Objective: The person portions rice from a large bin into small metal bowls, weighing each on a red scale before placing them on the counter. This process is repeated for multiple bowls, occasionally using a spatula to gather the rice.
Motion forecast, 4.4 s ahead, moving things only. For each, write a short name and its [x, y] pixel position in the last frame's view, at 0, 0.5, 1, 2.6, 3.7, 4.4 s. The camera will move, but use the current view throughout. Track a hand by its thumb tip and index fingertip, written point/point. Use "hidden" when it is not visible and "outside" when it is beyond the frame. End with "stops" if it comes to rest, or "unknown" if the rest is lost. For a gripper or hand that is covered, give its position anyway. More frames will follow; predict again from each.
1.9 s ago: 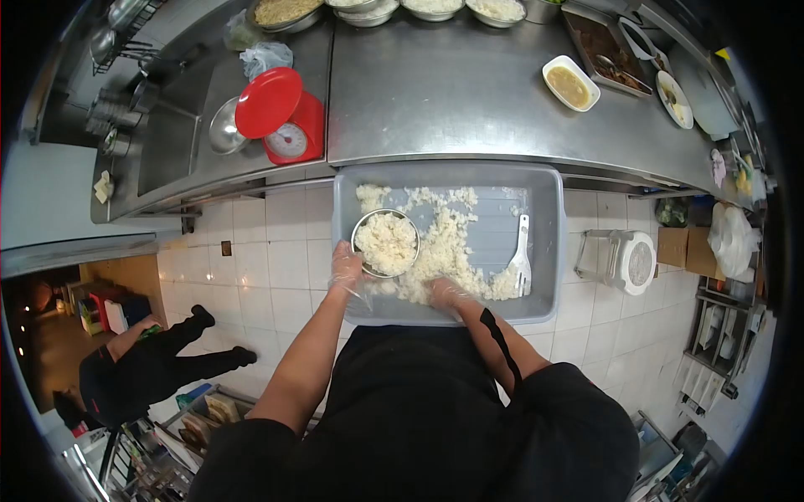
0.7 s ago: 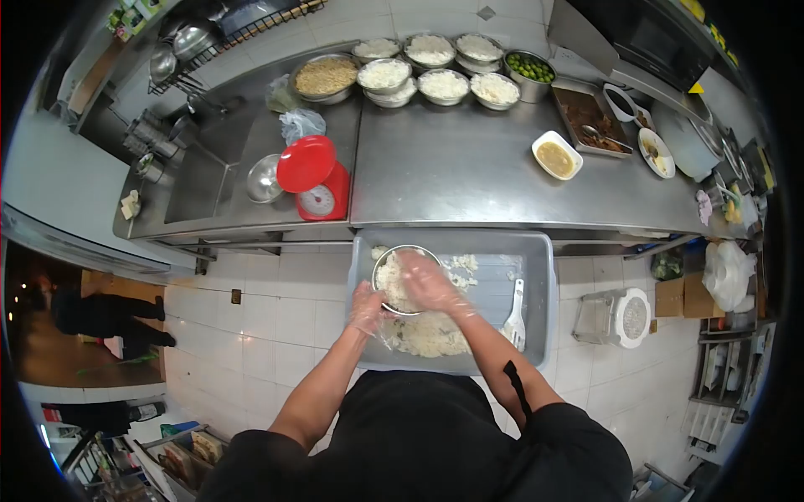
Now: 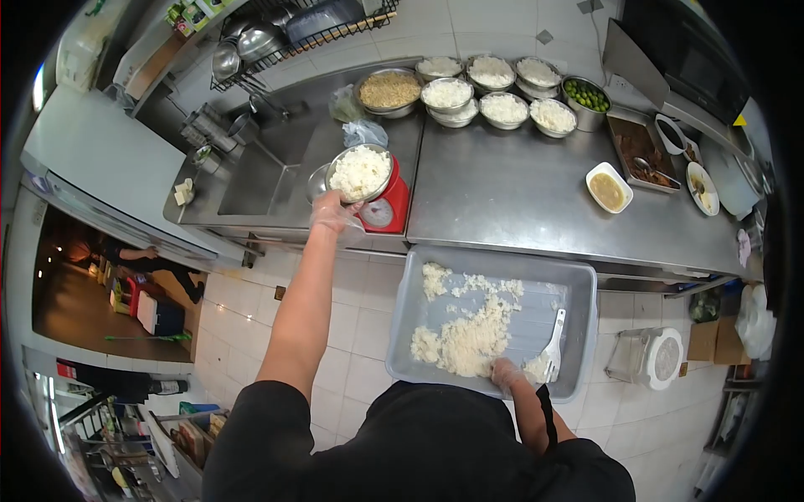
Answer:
small metal bowl: [359, 173] [359, 175] [360, 175] [501, 281] [506, 101] [504, 106]
left hand: [344, 191]/[347, 183] [342, 193]/[344, 187] [342, 193]/[342, 187] [473, 283]/[467, 275] [509, 128]/[499, 130] [481, 152]/[483, 153]
right hand: [493, 371]/[492, 366] [494, 374]/[492, 373] [494, 370]/[496, 371] [488, 274]/[490, 275] [538, 349]/[538, 351] [497, 299]/[503, 293]

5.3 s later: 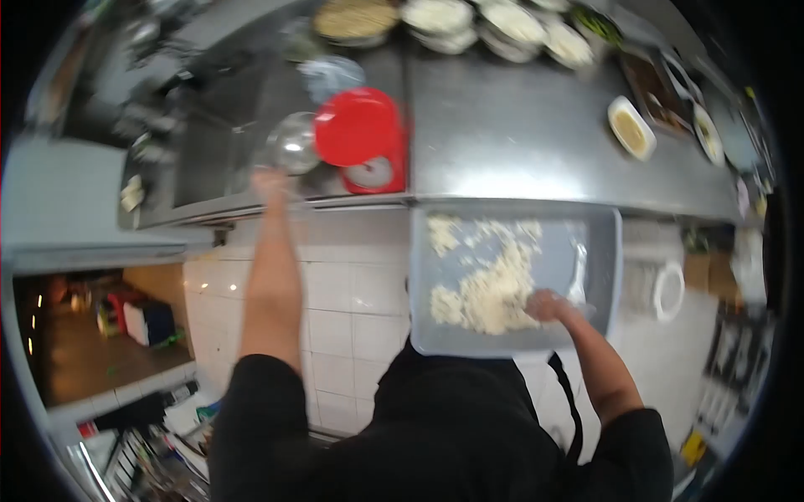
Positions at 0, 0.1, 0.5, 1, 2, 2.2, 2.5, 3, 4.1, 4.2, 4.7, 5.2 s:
small metal bowl: [294, 143] [294, 143] [290, 133] [345, 257] [465, 273] [433, 231] [348, 126] [343, 127] [484, 120] [490, 77] stops
small metal bowl: hidden hidden hidden [296, 141] [296, 141] [296, 141] [296, 141] [296, 141] [296, 141] [296, 141] [297, 135] [285, 157]
left hand: [275, 167]/[270, 171] [269, 155]/[269, 164] [269, 126]/[258, 129] [319, 273]/[310, 258] [443, 285]/[438, 273] [403, 259]/[391, 232] [328, 156]/[327, 136] [322, 155]/[322, 143] [475, 149]/[470, 143] [458, 163]/[459, 155] [285, 154]/[286, 156] [282, 184]/[280, 179]
right hand: [522, 307]/[529, 306] [518, 306]/[523, 306] [473, 271]/[480, 261] [471, 318]/[467, 322] [529, 288]/[528, 271] [519, 301]/[516, 289] [512, 311]/[512, 300] [519, 305]/[521, 291] [514, 304]/[517, 288] [512, 301]/[514, 285] [450, 248]/[452, 243] [433, 285]/[438, 285]

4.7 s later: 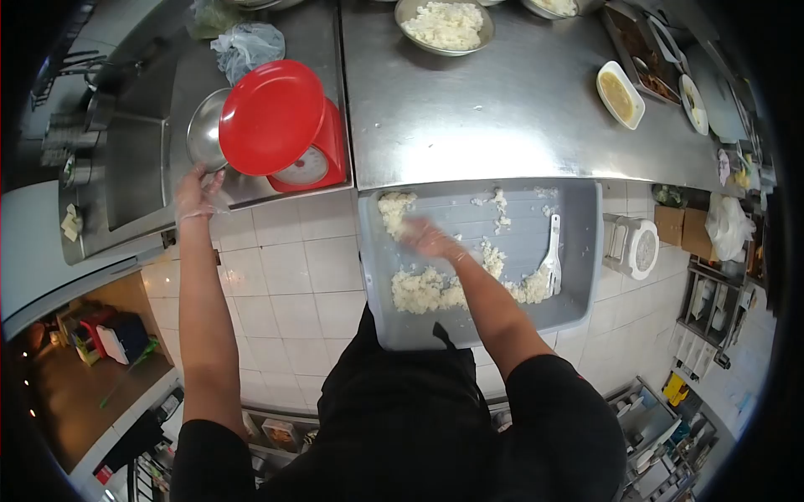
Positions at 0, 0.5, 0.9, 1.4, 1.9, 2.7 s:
small metal bowl: [211, 129] [203, 158] [311, 275] [442, 262] [436, 270] [434, 263]
left hand: [199, 157]/[203, 158] [205, 191]/[202, 185] [283, 295]/[275, 275] [416, 248]/[416, 239] [411, 275]/[406, 266] [411, 294]/[396, 280]
right hand: [408, 229]/[410, 221] [393, 271]/[399, 269] [395, 295]/[392, 298] [485, 242]/[486, 241] [477, 285]/[470, 270] [537, 265]/[526, 264]

